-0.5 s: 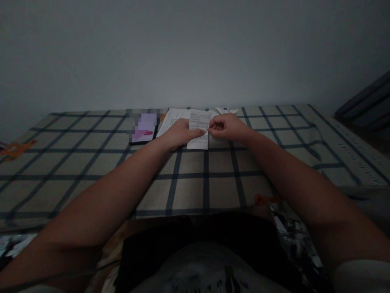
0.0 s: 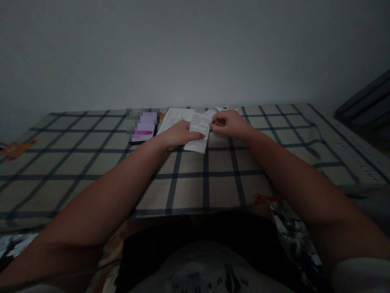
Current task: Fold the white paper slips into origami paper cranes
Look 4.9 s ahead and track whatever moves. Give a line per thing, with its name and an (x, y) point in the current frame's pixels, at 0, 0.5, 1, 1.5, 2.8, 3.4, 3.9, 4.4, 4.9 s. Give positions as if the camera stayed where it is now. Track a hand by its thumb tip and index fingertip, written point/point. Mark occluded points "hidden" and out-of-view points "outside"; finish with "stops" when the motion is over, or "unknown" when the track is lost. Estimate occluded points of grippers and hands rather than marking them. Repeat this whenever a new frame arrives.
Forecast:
white printed paper slip: (199, 132) (200, 132) (196, 122) (195, 120) (199, 117) (199, 113) (201, 114) (202, 126) (204, 127)
left hand: (204, 137)/(204, 137) (207, 132)/(207, 128) (206, 123)/(204, 122) (203, 120)/(201, 118) (202, 116)/(201, 117) (202, 112)/(204, 115) (206, 120)/(205, 120) stops
right hand: (210, 128)/(212, 129) (214, 117)/(213, 120) (206, 120)/(209, 124) (204, 121)/(207, 126) (207, 116)/(212, 125) (204, 116)/(210, 122) (206, 113)/(209, 110) (204, 122)/(206, 124) (204, 121)/(206, 123)

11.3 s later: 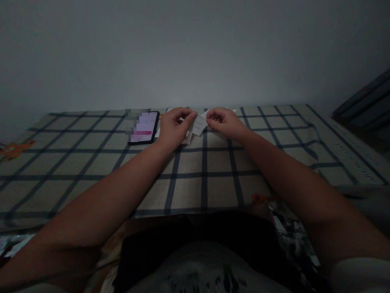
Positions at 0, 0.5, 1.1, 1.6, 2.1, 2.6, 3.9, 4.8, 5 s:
white printed paper slip: (199, 125) (196, 123) (204, 129) (203, 125) (204, 121) (203, 120) (200, 115) (202, 120) (202, 118)
left hand: (197, 114)/(195, 117) (192, 110)/(191, 113) (203, 120)/(201, 122) (201, 119)/(199, 120) (198, 115)/(199, 113) (196, 118)/(198, 111) (196, 111)/(195, 116) (207, 124)/(201, 115) (206, 126)/(201, 112)
right hand: (206, 122)/(206, 122) (212, 117)/(213, 117) (206, 123)/(207, 124) (206, 119)/(207, 116) (206, 121)/(204, 113) (203, 130)/(201, 113) (204, 115)/(209, 126) (204, 119)/(208, 121) (204, 120)/(207, 118)

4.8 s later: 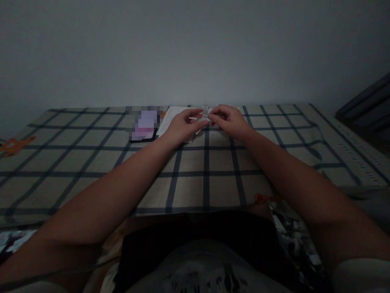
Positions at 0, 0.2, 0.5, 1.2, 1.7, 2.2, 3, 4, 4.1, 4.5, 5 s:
white printed paper slip: (204, 118) (204, 116) (204, 115) (203, 112) (202, 110) (202, 108) (199, 108) (200, 110) (201, 109) (202, 107) (203, 106)
left hand: (209, 123)/(203, 113) (208, 124)/(203, 110) (208, 125)/(203, 108) (198, 113)/(194, 102) (191, 114)/(190, 105) (194, 111)/(183, 96) (188, 113)/(190, 109) (198, 111)/(193, 109) (199, 112)/(194, 110) (202, 116)/(197, 111) (202, 115)/(198, 113)
right hand: (206, 117)/(210, 119) (206, 118)/(209, 116) (206, 117)/(208, 113) (210, 109)/(211, 108) (215, 106)/(215, 106) (216, 105)/(216, 99) (209, 116)/(211, 119) (212, 114)/(213, 104) (212, 113)/(215, 108) (212, 109)/(219, 106) (212, 108)/(220, 113)

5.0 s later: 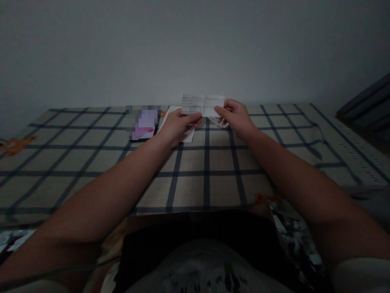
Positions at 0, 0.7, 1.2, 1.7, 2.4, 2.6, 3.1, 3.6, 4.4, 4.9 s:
white printed paper slip: (203, 106) (207, 108) (207, 107) (209, 104) (210, 103) (207, 105) (206, 110) (205, 112) (209, 101) (209, 110)
left hand: (203, 115)/(198, 112) (208, 122)/(206, 118) (207, 122)/(204, 120) (207, 117)/(203, 119) (206, 118)/(204, 119) (206, 119)/(205, 117) (208, 121)/(205, 116) (205, 113)/(203, 115) (207, 116)/(205, 117) (210, 124)/(207, 127)
right hand: (212, 108)/(220, 113) (203, 121)/(209, 123) (204, 121)/(211, 123) (206, 116)/(211, 118) (208, 113)/(214, 117) (208, 117)/(212, 119) (209, 115)/(213, 117) (208, 116)/(212, 118) (210, 111)/(216, 116) (203, 120)/(209, 126)

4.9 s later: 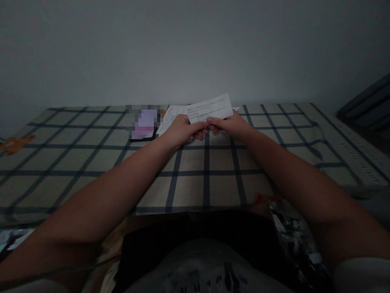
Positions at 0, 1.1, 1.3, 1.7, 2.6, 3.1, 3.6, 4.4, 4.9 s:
white printed paper slip: (210, 109) (204, 101) (206, 98) (206, 97) (206, 98) (207, 106) (209, 113) (206, 119) (210, 119)
left hand: (210, 123)/(208, 127) (204, 114)/(199, 116) (202, 106)/(197, 113) (197, 102)/(194, 112) (195, 101)/(193, 109) (202, 108)/(196, 116) (205, 122)/(201, 120) (199, 109)/(199, 116) (198, 110)/(200, 116)
right hand: (204, 120)/(209, 125) (209, 104)/(216, 115) (211, 103)/(217, 114) (209, 102)/(216, 114) (211, 106)/(215, 113) (209, 112)/(215, 115) (208, 120)/(212, 124) (209, 127)/(214, 128) (226, 101)/(224, 121)

